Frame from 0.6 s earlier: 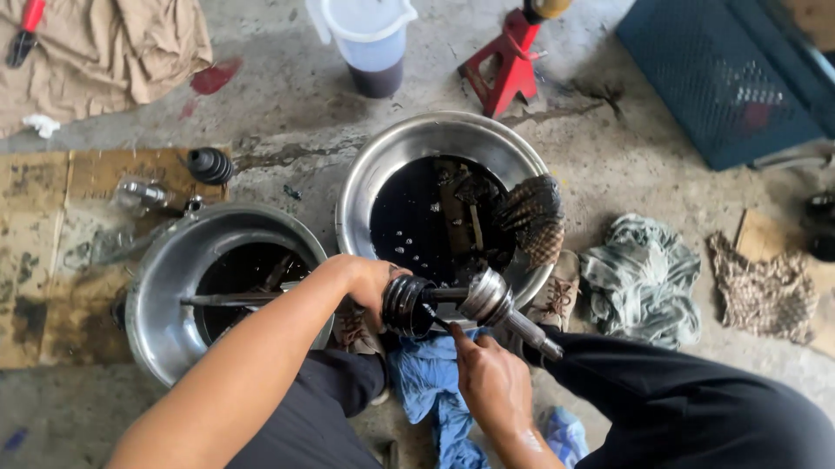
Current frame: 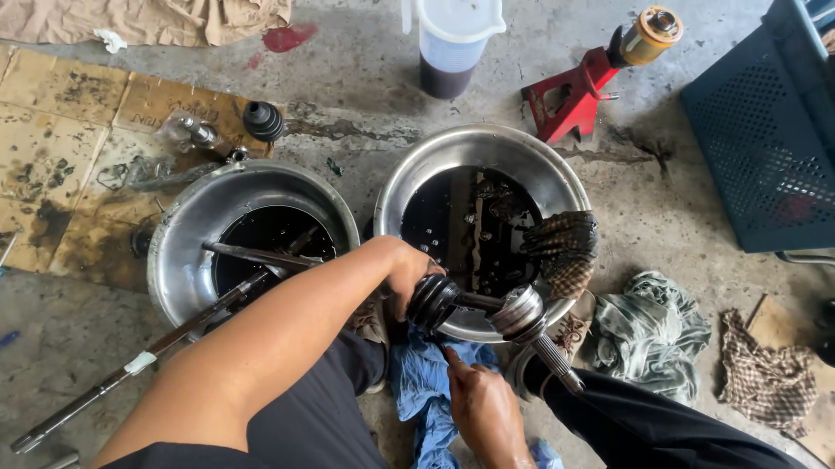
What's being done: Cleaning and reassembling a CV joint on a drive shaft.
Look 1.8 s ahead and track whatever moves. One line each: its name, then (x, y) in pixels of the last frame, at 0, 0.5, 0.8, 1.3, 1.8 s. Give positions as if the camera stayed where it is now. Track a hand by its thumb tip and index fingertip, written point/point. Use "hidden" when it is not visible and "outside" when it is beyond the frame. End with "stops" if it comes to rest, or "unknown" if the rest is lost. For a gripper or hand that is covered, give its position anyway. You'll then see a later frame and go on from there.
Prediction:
drive shaft with CV joint and black boot: (433, 298) (440, 300) (456, 305) (460, 310) (454, 300)
small thin metal blade tool: (442, 348) (448, 337) (456, 332) (457, 337) (464, 324)
left hand: (396, 321)/(441, 292) (396, 321)/(449, 281) (420, 332)/(467, 299) (429, 337)/(469, 305) (436, 332)/(463, 289)
right hand: (459, 369)/(456, 347) (456, 351)/(450, 336) (460, 350)/(445, 337) (467, 359)/(459, 344) (471, 337)/(459, 334)

